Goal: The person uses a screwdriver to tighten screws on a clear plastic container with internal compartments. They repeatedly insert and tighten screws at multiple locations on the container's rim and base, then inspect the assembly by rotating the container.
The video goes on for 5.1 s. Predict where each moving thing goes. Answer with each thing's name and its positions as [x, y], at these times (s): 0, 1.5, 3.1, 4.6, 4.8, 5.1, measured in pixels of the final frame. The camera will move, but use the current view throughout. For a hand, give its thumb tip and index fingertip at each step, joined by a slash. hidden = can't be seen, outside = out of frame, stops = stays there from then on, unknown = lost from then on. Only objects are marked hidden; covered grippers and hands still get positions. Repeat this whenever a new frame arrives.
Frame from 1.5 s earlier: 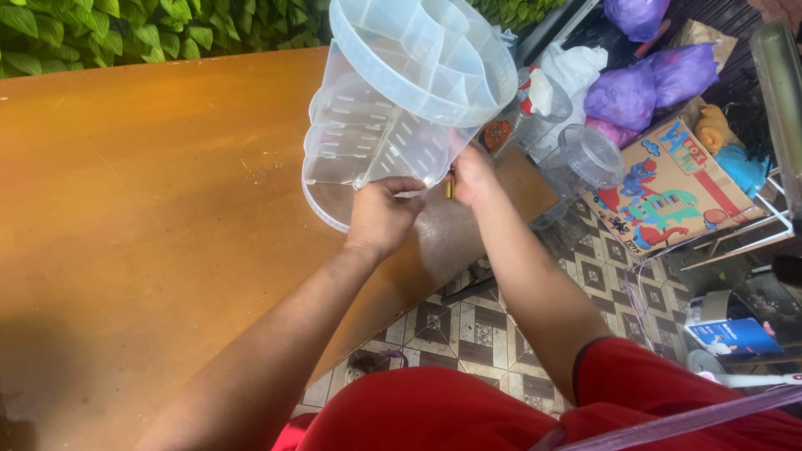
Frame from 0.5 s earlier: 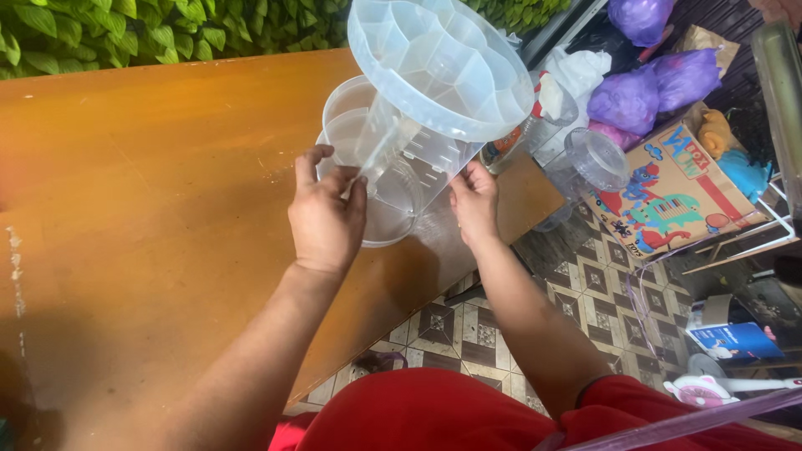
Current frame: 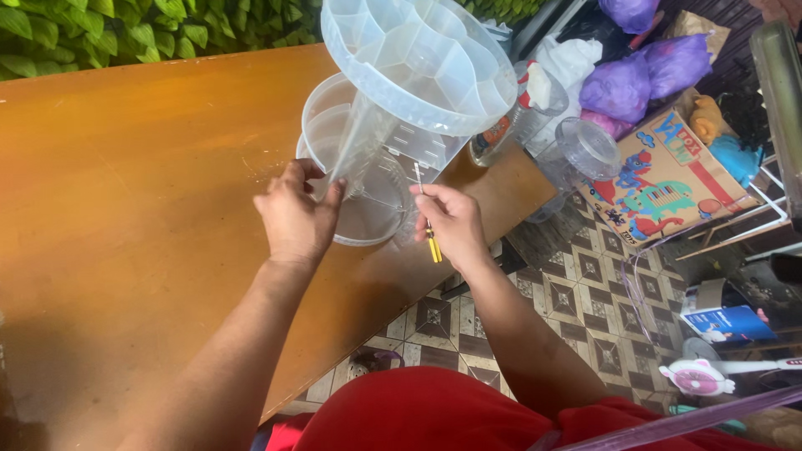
clear plastic rotating organizer: [395, 119] [399, 130] [405, 130] hidden [394, 129] [371, 150]
yellow-handled screwdriver: [427, 223] [419, 204] [413, 202] [404, 193] [393, 201] [333, 232]
left hand: [342, 185]/[319, 176] [429, 88]/[439, 43] [488, 25]/[486, 15] unknown
right hand: [422, 199]/[414, 190] [400, 177]/[394, 173] [402, 179]/[395, 175] [405, 199]/[398, 175] [396, 211]/[387, 188] [337, 238]/[322, 215]

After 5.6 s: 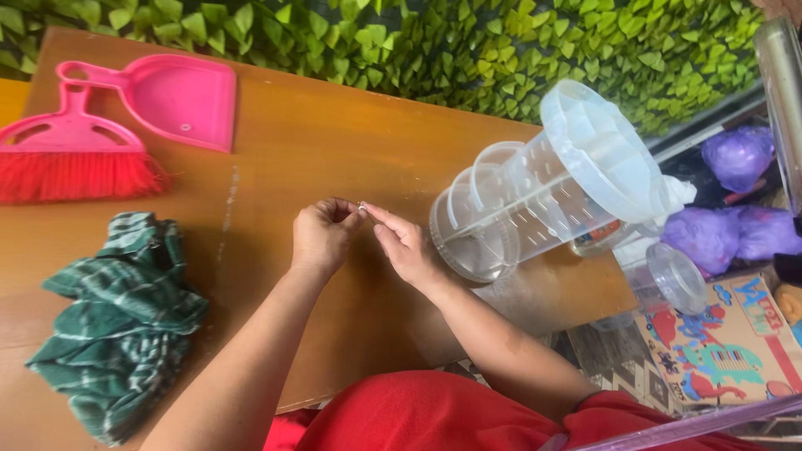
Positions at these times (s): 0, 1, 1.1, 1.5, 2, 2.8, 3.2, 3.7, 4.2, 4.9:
clear plastic rotating organizer: [545, 190] [545, 190] [545, 190] [545, 190] [545, 190] [526, 181] [527, 178] [524, 174] [515, 172] [508, 169]
yellow-handled screwdriver: [378, 220] [358, 214] [376, 216] [497, 305] [503, 264] [515, 238] [516, 230] [522, 230] [521, 231] [501, 243]
small clear ring washer: [362, 207] [271, 162] [261, 157] [223, 139] stops
left hand: [360, 213]/[355, 214] [207, 123]/[194, 124] [206, 126]/[188, 128] [348, 194]/[351, 192] [507, 269]/[502, 260] [496, 261]/[497, 255] [493, 265]/[495, 257] [497, 258]/[497, 255] [503, 263]/[500, 257] [496, 268]/[489, 251]
right hand: [378, 227]/[367, 203] [358, 221]/[347, 202] [377, 226]/[367, 207] [503, 274]/[497, 268] [531, 258]/[525, 257] [519, 232]/[513, 213] stops

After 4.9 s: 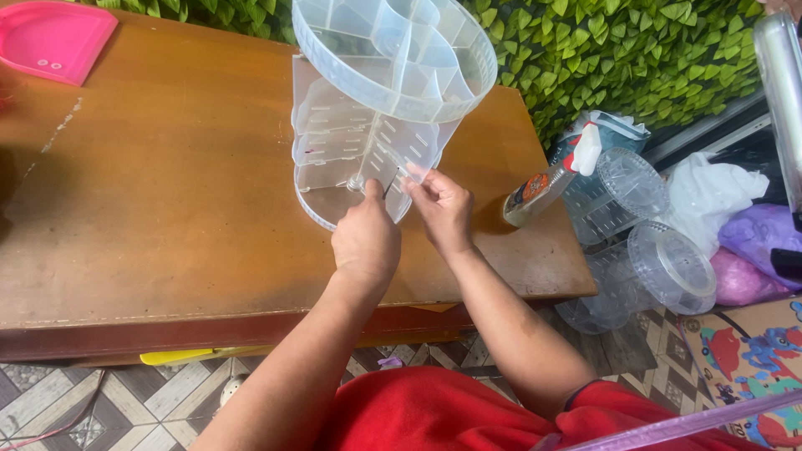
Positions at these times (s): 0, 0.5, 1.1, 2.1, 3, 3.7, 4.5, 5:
clear plastic rotating organizer: [383, 106] [375, 110] [397, 115] [434, 81] [420, 92] [422, 94] [410, 108] [410, 108]
yellow-handled screwdriver: [386, 190] [370, 179] [388, 213] [474, 191] [481, 183] [481, 173] [377, 174] [291, 175]
left hand: [379, 217]/[376, 201] [379, 192]/[384, 198] [412, 234]/[409, 235] [524, 149]/[526, 136] [506, 163]/[508, 155] [497, 165]/[498, 162] [461, 201]/[467, 198] [355, 207]/[355, 211]
right hand: [409, 183]/[409, 166] [406, 185]/[410, 161] [431, 208]/[422, 219] [463, 213]/[456, 201] [457, 199]/[456, 203] [454, 197]/[452, 203] [450, 220]/[448, 226] [355, 210]/[357, 183]

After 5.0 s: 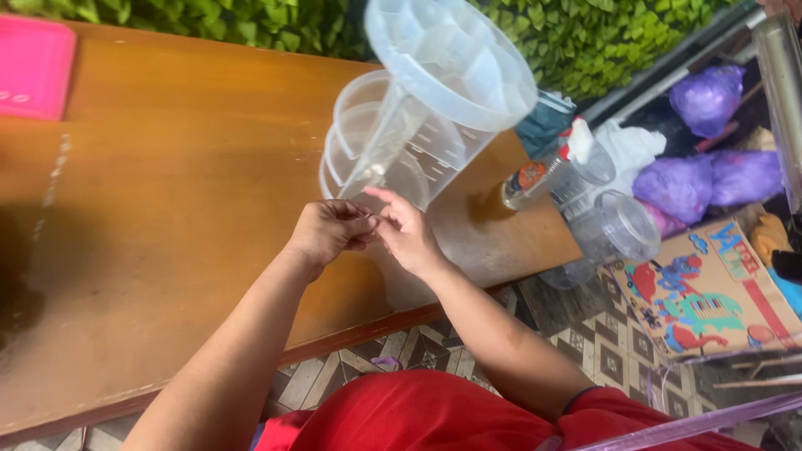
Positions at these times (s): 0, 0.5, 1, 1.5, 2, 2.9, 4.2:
clear plastic rotating organizer: [420, 113] [420, 113] [420, 113] [420, 113] [419, 118] [409, 116] [400, 108]
yellow-handled screwdriver: [373, 215] [267, 203] [243, 204] [252, 206] [230, 209] stops
small clear ring washer: [372, 217] [262, 179] [137, 136] outside stops
left hand: [372, 218]/[369, 221] [134, 132]/[143, 134] [55, 108]/[38, 102] [129, 118]/[130, 114] [355, 174]/[342, 141] [275, 169]/[265, 146] [380, 237]/[389, 230]
right hand: [370, 220]/[367, 192] [260, 206]/[253, 174] [255, 212]/[238, 199] [271, 213]/[259, 195] [470, 196]/[469, 186] [254, 251]/[247, 215] [448, 136]/[444, 141]

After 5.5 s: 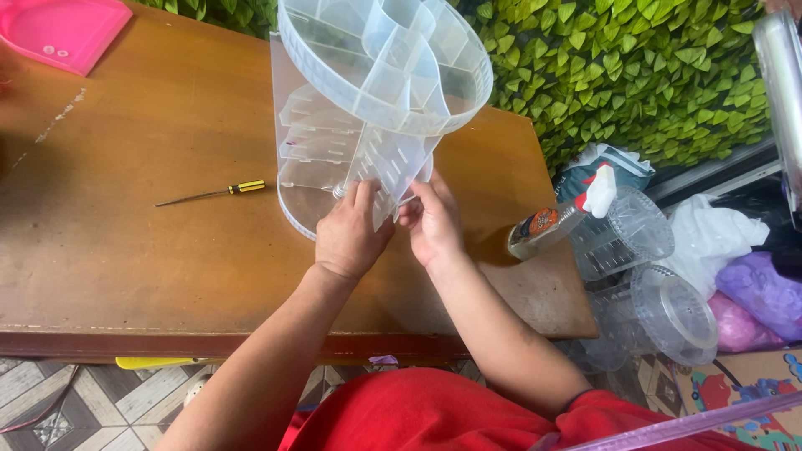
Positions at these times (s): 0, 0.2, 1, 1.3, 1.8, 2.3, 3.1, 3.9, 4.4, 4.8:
clear plastic rotating organizer: [372, 119] [368, 121] [370, 122] [385, 128] [401, 136] [399, 137] [402, 134] [409, 137] [424, 141] [428, 133]
yellow-handled screwdriver: [218, 193] [218, 193] [218, 193] [240, 197] [309, 209] [395, 222] [421, 230] [403, 231] [434, 226] [452, 221]
left hand: [391, 224]/[376, 186] [384, 224]/[370, 180] [230, 195]/[221, 165] [225, 203]/[225, 199] [287, 186]/[292, 168] [313, 169]/[312, 169] [336, 164]/[341, 184] [366, 189]/[363, 203] [343, 129]/[357, 106] [364, 149]/[351, 113]
right hand: [413, 180]/[413, 164] [416, 172]/[426, 153] [450, 191]/[460, 176] [379, 237]/[373, 236] [332, 228]/[331, 222] [399, 234]/[394, 224] [407, 231]/[409, 219] [375, 218]/[408, 192] [411, 221]/[432, 192] [453, 208]/[452, 179]

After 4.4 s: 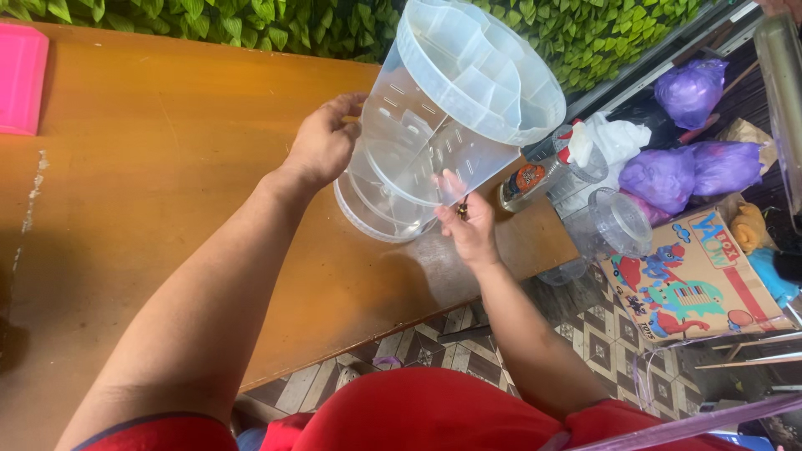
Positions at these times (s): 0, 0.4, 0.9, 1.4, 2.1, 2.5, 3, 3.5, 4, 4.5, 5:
clear plastic rotating organizer: [441, 125] [442, 116] [421, 104] [424, 102] [429, 109] [434, 105] [434, 98] [436, 98] [439, 102] [431, 103] [432, 104]
yellow-handled screwdriver: [460, 207] [467, 197] [448, 146] [462, 227] [398, 167] [419, 152] [421, 153] [432, 167] [430, 173] [426, 172] [415, 179]
left hand: [355, 126]/[359, 96] [387, 145]/[365, 108] [422, 199]/[415, 160] [418, 203]/[412, 185] [384, 173]/[393, 166] [391, 161]/[395, 161] [391, 160]/[394, 161] [399, 162]/[403, 159] [410, 175]/[413, 159] [411, 177]/[422, 144] [401, 190]/[419, 171]
right hand: [438, 206]/[446, 173] [466, 184]/[458, 155] [456, 117]/[447, 115] [473, 208]/[465, 209] [451, 194]/[466, 179] [426, 170]/[441, 149] [426, 170]/[434, 155] [425, 172]/[432, 159] [429, 174]/[433, 162] [424, 172]/[425, 162] [424, 174]/[429, 154]

